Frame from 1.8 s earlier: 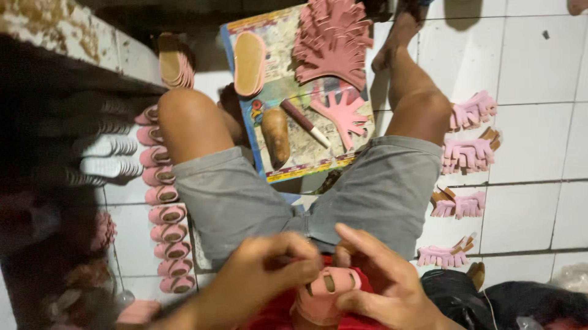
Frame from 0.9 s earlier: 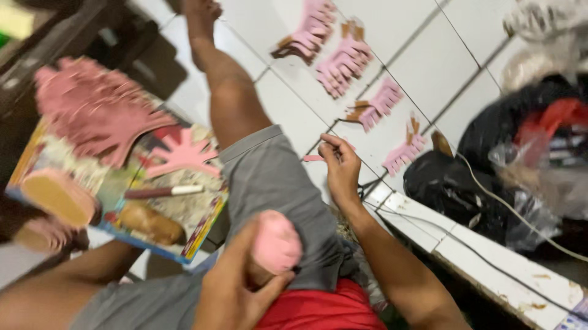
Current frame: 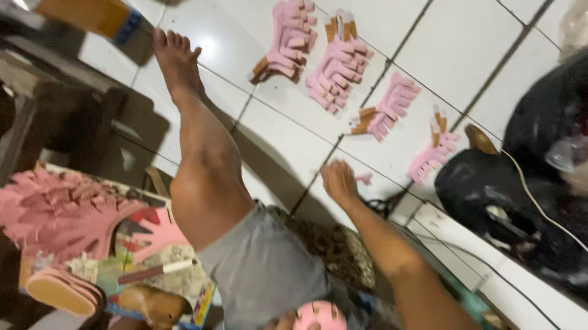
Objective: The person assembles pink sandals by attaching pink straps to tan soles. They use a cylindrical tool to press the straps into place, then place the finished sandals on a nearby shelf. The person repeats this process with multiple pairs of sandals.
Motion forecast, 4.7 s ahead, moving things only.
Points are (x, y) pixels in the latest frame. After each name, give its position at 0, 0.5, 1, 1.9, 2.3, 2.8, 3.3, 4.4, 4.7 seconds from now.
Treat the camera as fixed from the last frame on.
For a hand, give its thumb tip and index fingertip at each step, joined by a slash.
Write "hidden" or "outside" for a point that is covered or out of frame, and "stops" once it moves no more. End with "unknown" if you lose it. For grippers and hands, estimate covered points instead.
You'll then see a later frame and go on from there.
pink sandal on wooden last: (319, 317) hidden hidden hidden outside outside outside outside outside
pink ankle strap: (356, 179) outside (202, 322) (221, 319) (248, 270) (186, 324) (169, 308) (177, 319) outside
left hand: (310, 312)/(318, 305) outside/(180, 306) outside outside outside/(289, 328) outside/(96, 327) outside outside outside
right hand: (322, 169)/(322, 173) outside outside outside outside outside outside outside outside

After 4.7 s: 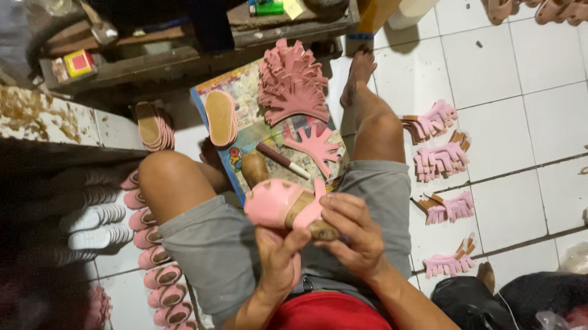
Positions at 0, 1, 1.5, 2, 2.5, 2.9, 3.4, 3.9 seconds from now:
pink sandal on wooden last: (288, 207) (293, 175) (296, 151) (198, 208) (211, 212) (210, 213) (230, 230) (239, 228)
pink ankle strap: (311, 211) (316, 190) (302, 178) (193, 195) (210, 201) (205, 198) (226, 220) (233, 235)
left hand: (304, 231)/(292, 198) (309, 204)/(287, 190) (296, 188)/(281, 184) (203, 214)/(201, 206) (215, 211)/(208, 208) (217, 215)/(212, 208) (232, 246)/(221, 232) (235, 252)/(219, 245)
right hand: (316, 238)/(326, 209) (330, 191)/(328, 174) (316, 180)/(310, 178) (205, 212)/(198, 201) (212, 198)/(218, 192) (212, 208)/(216, 196) (233, 249)/(229, 211) (225, 217)/(223, 209)

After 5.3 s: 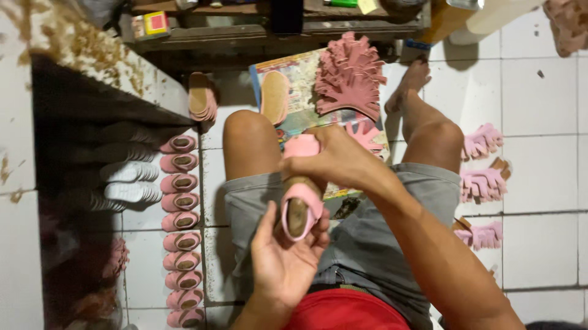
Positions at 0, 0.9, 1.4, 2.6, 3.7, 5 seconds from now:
pink sandal on wooden last: (301, 186) (281, 188) (288, 193) (309, 158) (260, 170) (207, 167)
pink ankle strap: (302, 204) (272, 193) (276, 191) (308, 174) hidden (219, 185)
left hand: (270, 206)/(303, 200) (270, 205)/(257, 199) (275, 210)/(268, 199) (302, 191)/(289, 150) (253, 162)/(261, 150) (153, 156)/(197, 135)
right hand: (288, 168)/(297, 163) (269, 175)/(267, 165) (283, 185)/(268, 160) (317, 181)/(312, 151) (275, 159)/(263, 134) (321, 153)/(326, 133)

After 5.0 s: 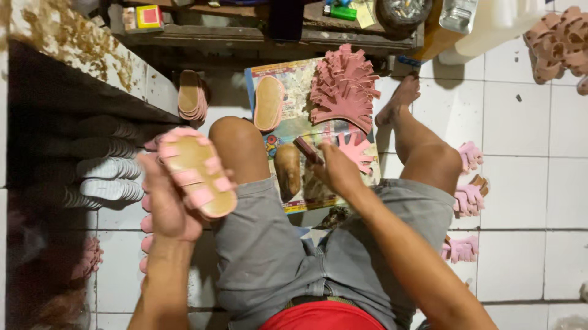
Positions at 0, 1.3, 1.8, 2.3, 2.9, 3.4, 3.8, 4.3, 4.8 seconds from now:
pink sandal on wooden last: (197, 172) (248, 163) (253, 165) (257, 164) (243, 167) (245, 171) stops
pink ankle strap: (208, 192) (253, 181) (256, 188) (264, 196) (244, 190) (247, 194) (254, 193) (248, 194) (247, 195)
maroon and white cylindrical tool: (313, 157) (273, 186) (294, 179) (263, 184) (282, 190) (310, 173) (263, 171) (274, 171) (272, 175)
left hand: (140, 159)/(188, 139) (249, 142)/(242, 120) (257, 146)/(249, 124) (260, 150)/(245, 125) (234, 145)/(241, 128) (229, 151)/(241, 130) (242, 148)/(249, 131) (228, 142)/(249, 140) (227, 145)/(244, 138)
right hand: (311, 162)/(318, 142) (289, 192)/(279, 175) (297, 184)/(288, 167) (289, 194)/(282, 176) (289, 194)/(283, 176) (319, 185)/(313, 169) (286, 181)/(279, 162) (282, 178)/(275, 159) (280, 181)/(275, 165)

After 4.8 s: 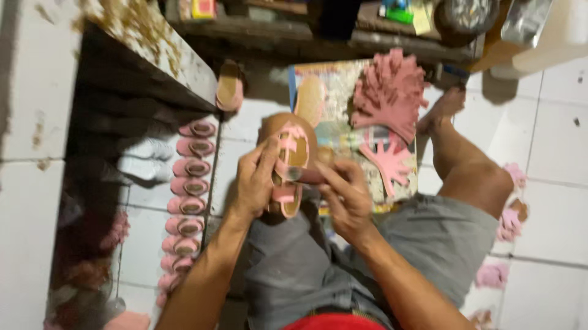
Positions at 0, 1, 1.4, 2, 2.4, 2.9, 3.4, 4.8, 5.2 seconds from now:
pink sandal on wooden last: (289, 169) (301, 173) (295, 178) (292, 152) (295, 144) (304, 145) (273, 151) (302, 178) (281, 166)
pink ankle strap: (286, 193) (294, 209) (289, 207) hidden hidden hidden hidden hidden hidden
maroon and white cylindrical tool: (314, 177) (315, 174) (308, 165) (342, 156) (338, 152) (318, 158) (313, 155) (345, 180) (289, 178)
left hand: (273, 141)/(288, 135) (317, 193)/(318, 145) (304, 190)/(310, 154) (309, 185)/(308, 121) (306, 172)/(310, 122) (309, 179)/(314, 128) (291, 177)/(293, 129) (309, 198)/(317, 150) (293, 192)/(291, 142)
right hand: (321, 184)/(319, 167) (335, 180)/(332, 159) (325, 177)/(320, 158) (348, 169)/(346, 149) (345, 161)/(344, 141) (336, 169)/(335, 148) (318, 163)/(315, 144) (347, 182)/(345, 163) (315, 178)/(312, 160)

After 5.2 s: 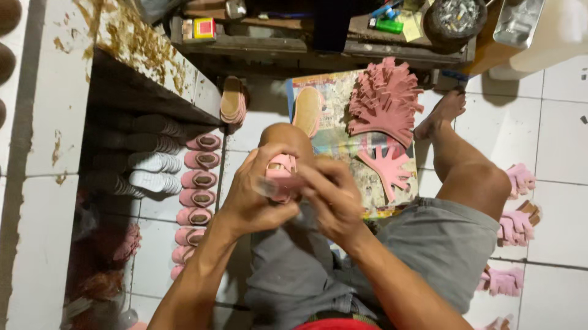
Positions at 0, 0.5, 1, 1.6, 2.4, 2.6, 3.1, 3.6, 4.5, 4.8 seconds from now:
pink sandal on wooden last: (281, 176) (331, 204) (294, 193) (297, 188) (297, 192) (300, 195) (276, 174) (285, 170) (278, 179) (285, 181)
pink ankle strap: hidden (314, 180) (286, 161) (289, 160) (293, 164) (296, 167) (271, 151) (278, 154) (275, 157) (282, 161)
maroon and white cylindrical tool: (289, 187) (361, 150) (347, 180) (313, 228) (321, 225) (325, 237) (341, 185) (292, 209) (320, 192) (303, 190)
left hand: (294, 201)/(289, 153) (324, 203)/(291, 154) (283, 164)/(302, 164) (289, 164)/(300, 165) (290, 169)/(311, 168) (288, 164)/(324, 166) (266, 155)/(256, 136) (277, 154)/(263, 133) (266, 156)/(267, 135) (284, 162)/(273, 136)
right hand: (315, 186)/(311, 169) (351, 172)/(345, 159) (351, 192)/(351, 170) (342, 228)/(339, 212) (334, 227)/(327, 211) (338, 226)/(331, 211) (347, 201)/(342, 183) (323, 210)/(314, 194) (326, 198)/(318, 180) (323, 197)/(316, 179)

